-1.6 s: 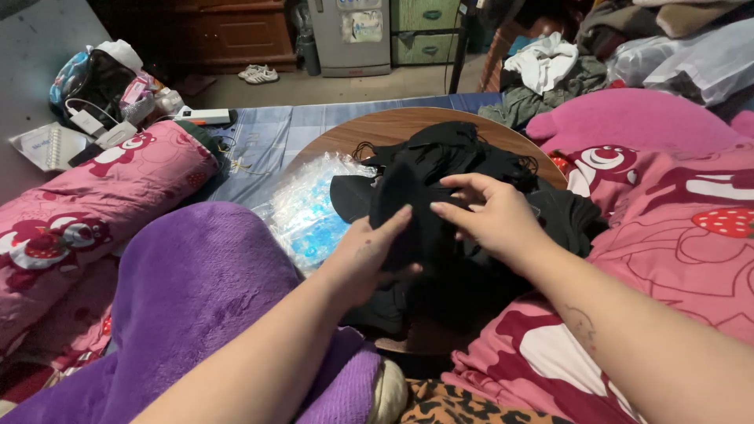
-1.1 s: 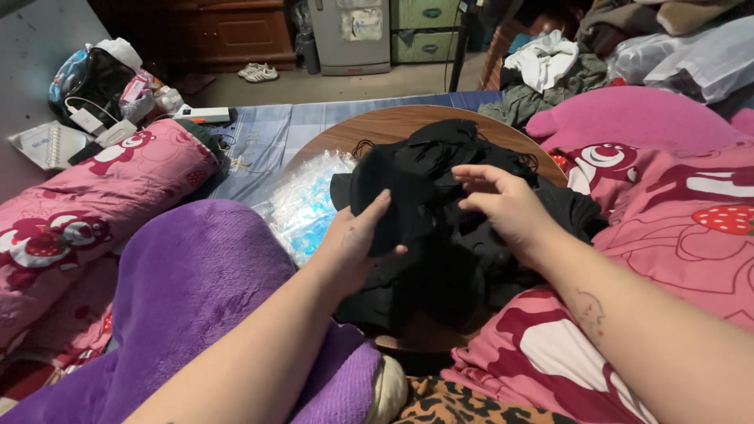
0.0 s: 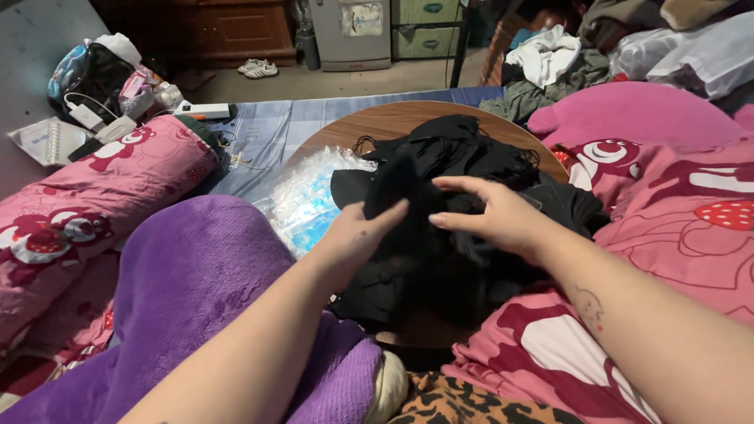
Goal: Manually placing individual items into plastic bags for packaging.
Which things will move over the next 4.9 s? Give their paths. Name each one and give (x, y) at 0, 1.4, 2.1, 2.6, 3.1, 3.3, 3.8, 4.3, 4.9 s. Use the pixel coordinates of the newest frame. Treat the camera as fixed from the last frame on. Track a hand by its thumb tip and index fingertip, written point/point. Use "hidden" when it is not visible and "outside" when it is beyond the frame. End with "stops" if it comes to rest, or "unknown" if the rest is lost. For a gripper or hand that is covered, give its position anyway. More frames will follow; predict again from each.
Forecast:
stack of black face masks: (403, 206) (435, 215) (438, 225) (460, 204) (475, 181) (471, 181) (487, 173) (470, 202) (443, 197)
clear plastic bag: hidden hidden hidden (401, 192) (424, 169) (426, 175) (431, 171) (415, 184) (374, 144)
left hand: (420, 200)/(405, 216) (351, 251)/(340, 248) (423, 234)/(423, 219) (439, 239)/(429, 241) (396, 187)/(400, 207) (370, 173)/(400, 206) (391, 169)/(423, 209) (356, 161)/(387, 159) (354, 161)/(361, 161)
right hand: (431, 225)/(435, 183) (446, 192)/(447, 189) (453, 184)/(431, 191) (464, 167)/(449, 184) (493, 142)/(487, 150) (483, 146)/(474, 147) (498, 137)/(476, 140) (470, 170)/(462, 164) (438, 188)/(442, 173)

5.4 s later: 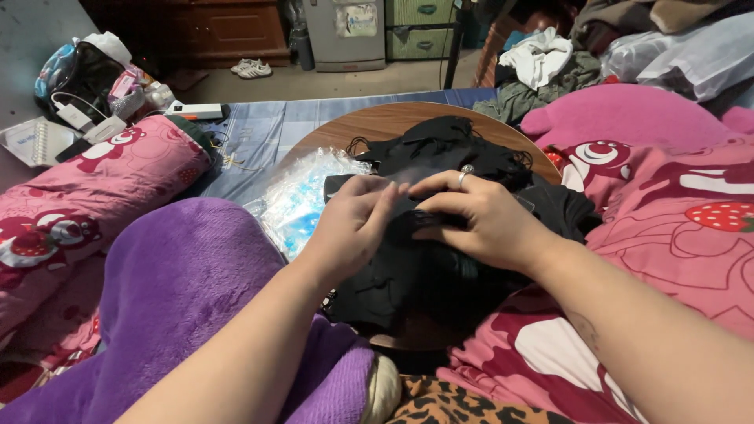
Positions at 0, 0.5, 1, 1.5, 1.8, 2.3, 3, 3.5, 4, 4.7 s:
stack of black face masks: (424, 230) (428, 236) (447, 234) (448, 236) (450, 229) (449, 241) (451, 233) (453, 228) (427, 220) (408, 203)
clear plastic bag: (395, 183) (398, 180) (394, 170) (389, 173) (401, 178) (420, 182) (432, 198) (453, 201) (438, 218) (414, 197)
left hand: (395, 188)/(409, 198) (389, 176)/(407, 167) (402, 185)/(425, 178) (409, 194)/(427, 188) (422, 200)/(439, 187) (432, 204)/(446, 191) (480, 239)/(492, 215) (419, 196)/(414, 184) (389, 186)/(383, 207) (383, 182)/(385, 190)
right hand: (419, 229)/(416, 213) (412, 216)/(409, 196) (443, 191)/(435, 200) (445, 201)/(436, 207) (448, 186)/(440, 193) (442, 187)/(437, 188) (458, 203)/(441, 205) (443, 191)/(451, 190) (419, 212)/(422, 203) (470, 147)/(447, 190)

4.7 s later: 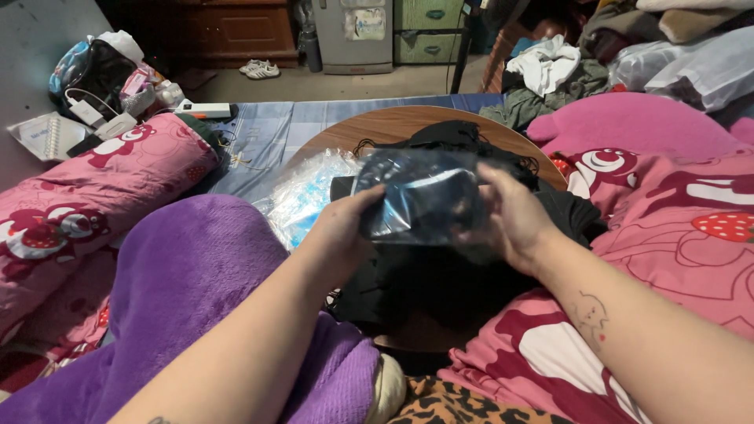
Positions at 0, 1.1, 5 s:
stack of black face masks: (418, 206) (445, 203) hidden
clear plastic bag: (424, 200) (447, 209) hidden
left hand: (395, 185)/(395, 193) (371, 161)/(395, 191) (409, 234)/(413, 248)
right hand: (481, 153)/(457, 194) (486, 155)/(449, 170) unknown

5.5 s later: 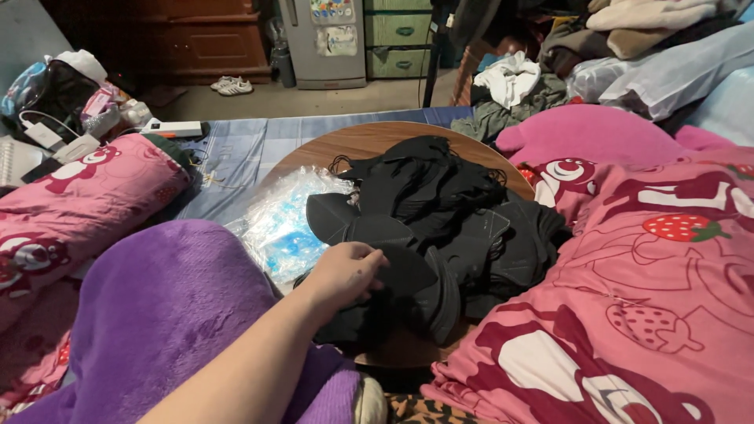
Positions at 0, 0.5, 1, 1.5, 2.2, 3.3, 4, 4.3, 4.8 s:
bunch of black face masks: (403, 273) (403, 273) (403, 273) (403, 273) (387, 267) (398, 247) (347, 223) (321, 212) (293, 222)
left hand: (380, 253)/(384, 264) (355, 236)/(366, 241) (288, 216)/(305, 204) (310, 226)/(323, 214) (327, 227)/(331, 227) (398, 233)/(403, 261) (316, 196)/(324, 215) (298, 193)/(316, 210) (270, 204)/(287, 220)

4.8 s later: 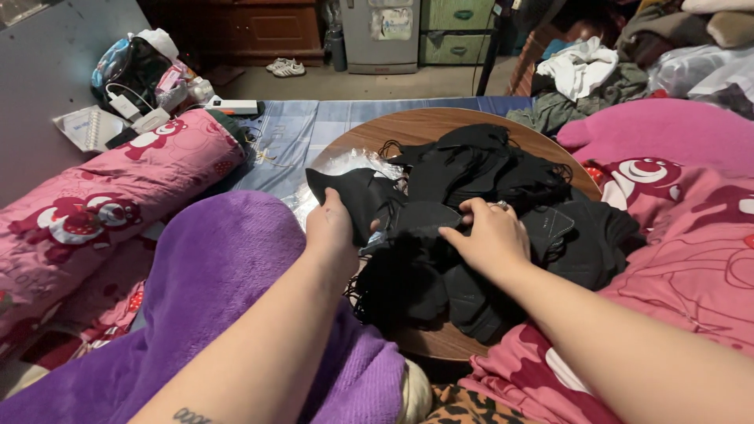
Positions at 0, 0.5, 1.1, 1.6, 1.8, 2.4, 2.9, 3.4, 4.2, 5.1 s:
bunch of black face masks: (351, 200) (370, 210) (399, 218) (408, 220) (412, 220) (438, 233) (440, 240) (441, 257) (410, 211) (356, 211)
black face mask: (424, 220) (438, 196) (435, 224) (459, 208) (459, 203) (446, 233) hidden hidden hidden hidden
left hand: (329, 182)/(341, 199) (353, 188)/(357, 212) (414, 201)/(417, 220) (407, 186)/(419, 214) (408, 182)/(421, 211) (440, 193)/(443, 221) (456, 221)/(460, 239) (459, 239)/(454, 257) (395, 188)/(394, 208) (334, 192)/(340, 217)
right hand: (447, 232)/(463, 211) (466, 188)/(476, 180) (423, 225)/(423, 205) (482, 170)/(486, 170) (485, 169)/(482, 162) (446, 193)/(447, 186) (448, 199)/(446, 190) (421, 203)/(415, 198) (441, 224)/(445, 211) (414, 302)/(439, 283)

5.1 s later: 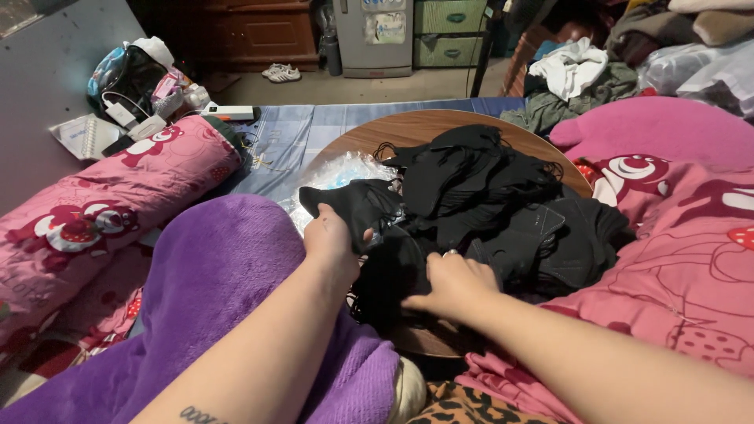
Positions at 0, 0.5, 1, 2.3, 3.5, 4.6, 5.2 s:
bunch of black face masks: (350, 212) (354, 200) (385, 207) (426, 226) (428, 224) (381, 200) (381, 201)
black face mask: (398, 269) (397, 261) (436, 228) (432, 226) (434, 227) hidden hidden
left hand: (328, 194)/(335, 219) (330, 188)/(341, 204) (376, 196)/(377, 215) (391, 167)/(421, 205) (425, 200)/(433, 211) (357, 186)/(363, 196) (355, 185)/(359, 196)
right hand: (409, 302)/(434, 282) (417, 278)/(424, 267) (449, 190)/(456, 186) (441, 192)/(443, 181) (441, 198)/(443, 189) (416, 253)/(430, 237) (406, 316)/(415, 280)

